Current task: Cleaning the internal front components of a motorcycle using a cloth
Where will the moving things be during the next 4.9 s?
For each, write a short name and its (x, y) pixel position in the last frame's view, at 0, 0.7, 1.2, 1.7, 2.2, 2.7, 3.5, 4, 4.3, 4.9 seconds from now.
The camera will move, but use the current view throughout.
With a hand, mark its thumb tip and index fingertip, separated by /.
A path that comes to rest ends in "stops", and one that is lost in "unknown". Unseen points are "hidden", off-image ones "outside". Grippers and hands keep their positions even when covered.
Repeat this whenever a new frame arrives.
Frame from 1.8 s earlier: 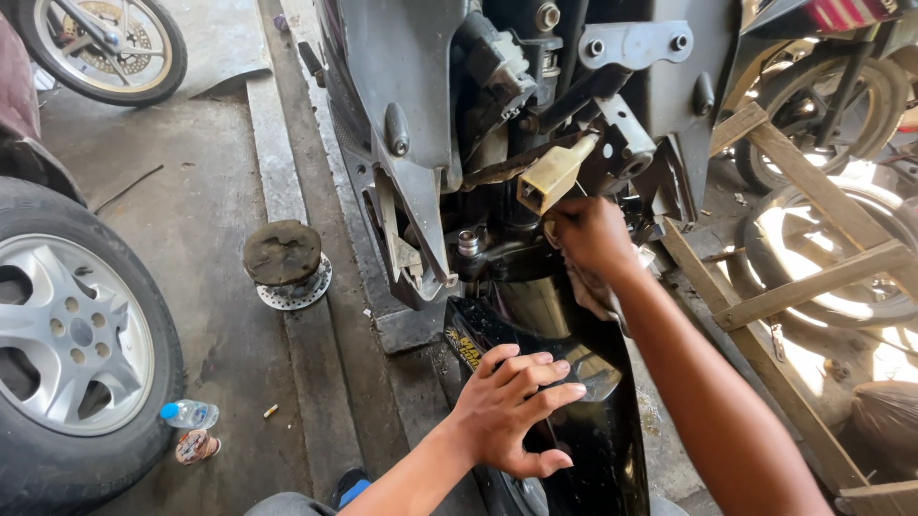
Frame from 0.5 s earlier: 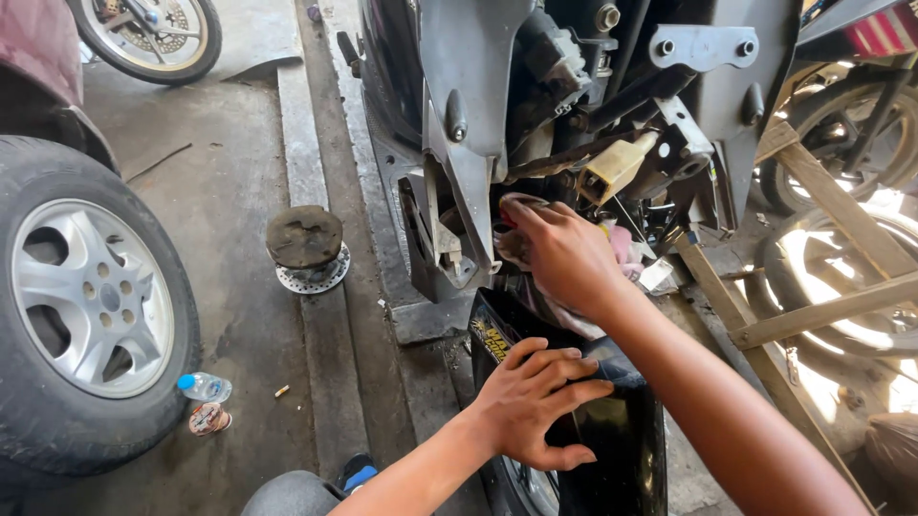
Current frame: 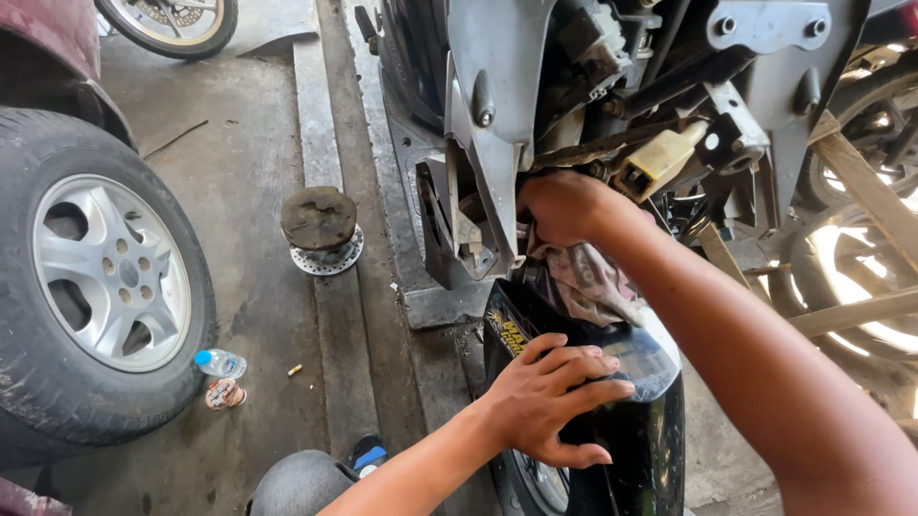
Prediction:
pink patterned cloth: (585, 281) (600, 305) (590, 299) (589, 299) (589, 301) (594, 297) (586, 313) (592, 316) (611, 315) (590, 306)
right hand: (555, 231)/(534, 219) (597, 228)/(580, 207) (548, 231)/(541, 224) (540, 238)/(544, 218) (543, 241)/(550, 240) (574, 229)/(559, 215) (551, 250)/(554, 224) (552, 261)/(550, 246) (587, 260)/(571, 254) (556, 232)/(543, 202)

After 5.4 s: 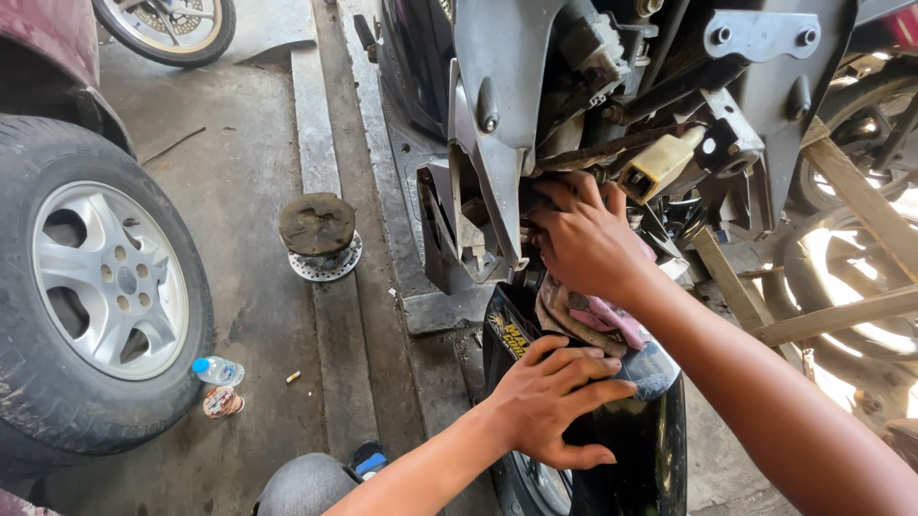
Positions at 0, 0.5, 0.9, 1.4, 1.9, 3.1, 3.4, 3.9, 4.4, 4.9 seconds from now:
pink patterned cloth: (585, 310) (579, 297) (581, 303) (582, 308) (585, 304) (599, 296) (670, 280) (805, 339) (826, 363) (753, 394)
motorcycle front wheel with black fender: (600, 378) (602, 376) (603, 381) (604, 386) (604, 384) (607, 383) (613, 384) (642, 360) (636, 330) (614, 333)
left hand: (615, 450)/(629, 384) (617, 450)/(631, 382) (619, 451)/(634, 386) (620, 451)/(633, 385) (620, 453)/(633, 387) (625, 482)/(639, 389) (633, 486)/(649, 386) (723, 456)/(708, 361) (740, 395)/(719, 334) (611, 414)/(619, 343)
right hand: (546, 238)/(543, 219) (550, 220)/(550, 195) (576, 250)/(574, 219) (551, 249)/(546, 231) (570, 238)/(561, 223) (543, 272)/(531, 266) (740, 247)/(738, 236) (907, 308)/(847, 306) (885, 339)/(863, 316) (696, 418)/(685, 409)

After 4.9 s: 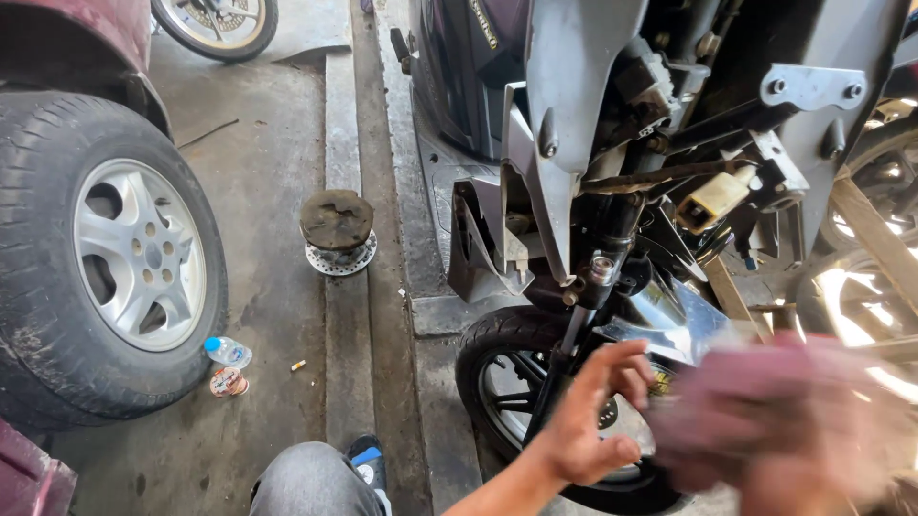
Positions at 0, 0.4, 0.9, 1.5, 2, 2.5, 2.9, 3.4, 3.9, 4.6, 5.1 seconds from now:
pink patterned cloth: (775, 416) (536, 311) (522, 320) (592, 267) (594, 260) (583, 242) (558, 257) (594, 244) (579, 251) (576, 261) (608, 234)
motorcycle front wheel with black fender: (653, 341) (653, 341) (668, 343) (682, 346) (685, 339) (715, 305) (723, 316) (735, 319) (718, 337) (711, 338) (703, 342)
left hand: (637, 423)/(646, 354) (547, 333)/(518, 309) (610, 289)/(577, 237) (603, 286)/(592, 259) (606, 290)/(593, 258) (567, 281)/(579, 243) (562, 274)/(555, 257) (597, 274)/(595, 255) (583, 285)/(587, 258) (577, 288)/(577, 271) (615, 251)/(614, 235)
right hand: (715, 436)/(704, 426) (659, 326)/(672, 294) (666, 306)/(699, 273) (645, 309)/(684, 267) (638, 300)/(685, 263) (637, 269)/(683, 259) (649, 277)/(691, 271) (654, 275)/(697, 257) (658, 276)/(699, 268) (650, 281)/(682, 271) (646, 291)/(676, 272)

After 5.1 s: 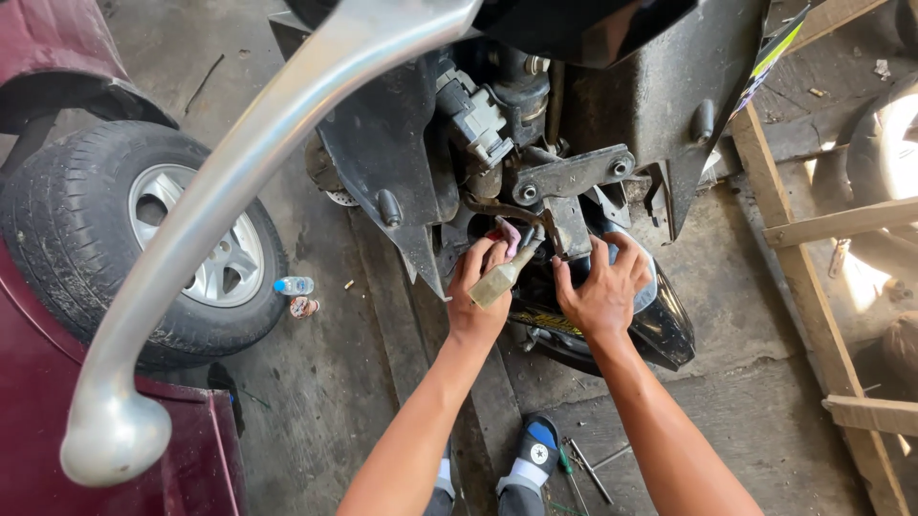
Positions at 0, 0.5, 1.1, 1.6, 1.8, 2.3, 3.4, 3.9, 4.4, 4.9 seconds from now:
pink patterned cloth: (503, 236) (511, 242) (500, 343) (500, 337) (497, 325) (511, 300) (523, 298) (528, 303) (546, 308) (541, 337)
left hand: (510, 251)/(508, 237) (532, 251)/(512, 251) (479, 315)/(497, 319) (475, 317)/(489, 321) (474, 300)/(472, 299) (492, 273)/(488, 273) (502, 222)/(512, 208) (501, 236)/(498, 233) (545, 323)/(543, 286) (493, 360)/(505, 349)
right hand: (557, 259)/(586, 237) (561, 260)/(587, 237) (515, 292)/(507, 249) (499, 312)/(513, 288) (496, 343)/(502, 320) (515, 306)/(512, 288) (513, 207)/(511, 208) (509, 238)/(509, 228) (566, 359)/(553, 300) (548, 226)/(565, 193)

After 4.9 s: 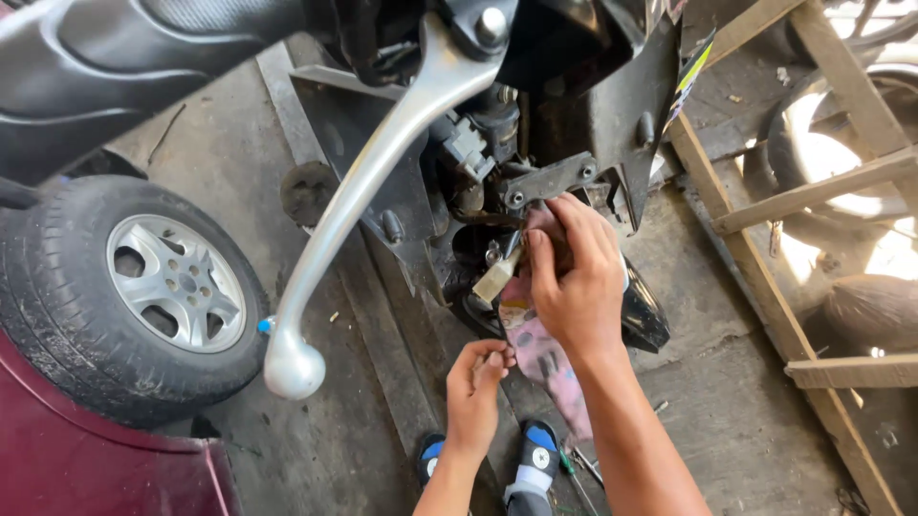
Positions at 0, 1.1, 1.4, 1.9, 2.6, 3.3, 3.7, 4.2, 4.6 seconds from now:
pink patterned cloth: (542, 330) (520, 265) (504, 287) (515, 295) (525, 282) (530, 312) (529, 329) (546, 320) (555, 345)
cream plastic wire connector: (495, 280) (489, 282) (493, 272) (503, 277) (505, 273) (506, 283) (527, 286) (533, 285) (539, 289)
left hand: (498, 358)/(508, 347) (490, 298)/(498, 283) (477, 284)/(498, 275) (502, 304)/(473, 279) (495, 293)/(466, 300) (500, 298)/(490, 282) (510, 300)/(509, 304) (537, 285)/(533, 276) (541, 277)/(535, 276)
right hand: (541, 230)/(553, 200) (517, 259)/(522, 246) (489, 285)/(509, 279) (516, 300)/(536, 290) (506, 259)/(522, 260) (560, 285)/(553, 273) (546, 308)/(553, 298) (520, 319)/(556, 301) (537, 335)/(572, 326)

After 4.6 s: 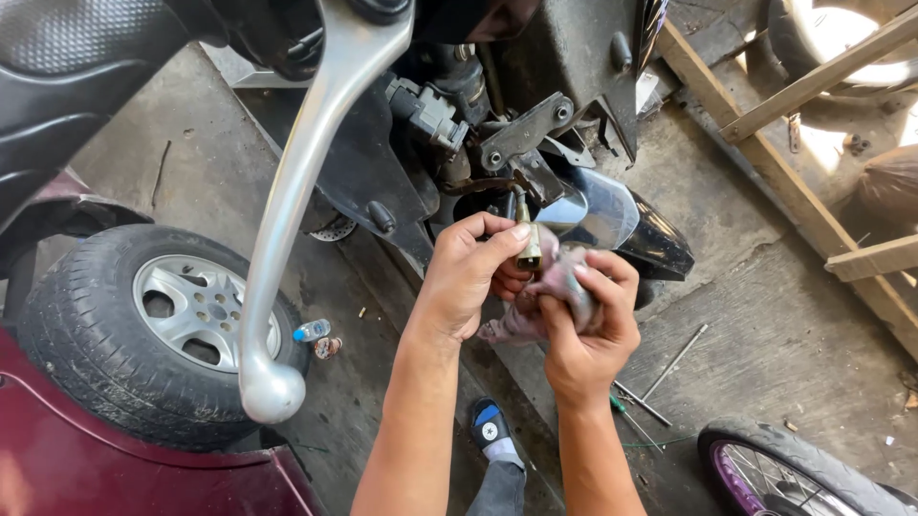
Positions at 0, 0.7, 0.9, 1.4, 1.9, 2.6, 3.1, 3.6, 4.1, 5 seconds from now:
pink patterned cloth: (552, 294) (523, 361) (530, 367) (539, 374) (509, 389) (345, 121) (356, 128) (312, 130) (364, 137) (447, 222)
cream plastic wire connector: (528, 244) (496, 248) stops
left hand: (525, 231)/(521, 232) (500, 378)/(501, 370) (498, 367)/(503, 367) (496, 391)/(495, 382) (503, 407)/(510, 391) (288, 152)/(284, 131) (295, 159)/(296, 143) (266, 163)/(307, 158) (297, 143)/(308, 169) (343, 150)/(292, 132)
right hand: (532, 288)/(565, 271) (547, 392)/(538, 361) (540, 403)/(556, 393) (593, 396)/(580, 376) (510, 431)/(510, 377) (303, 171)/(336, 111) (328, 184)/(349, 123) (314, 179)/(303, 124) (336, 177)/(354, 136) (437, 239)/(419, 229)

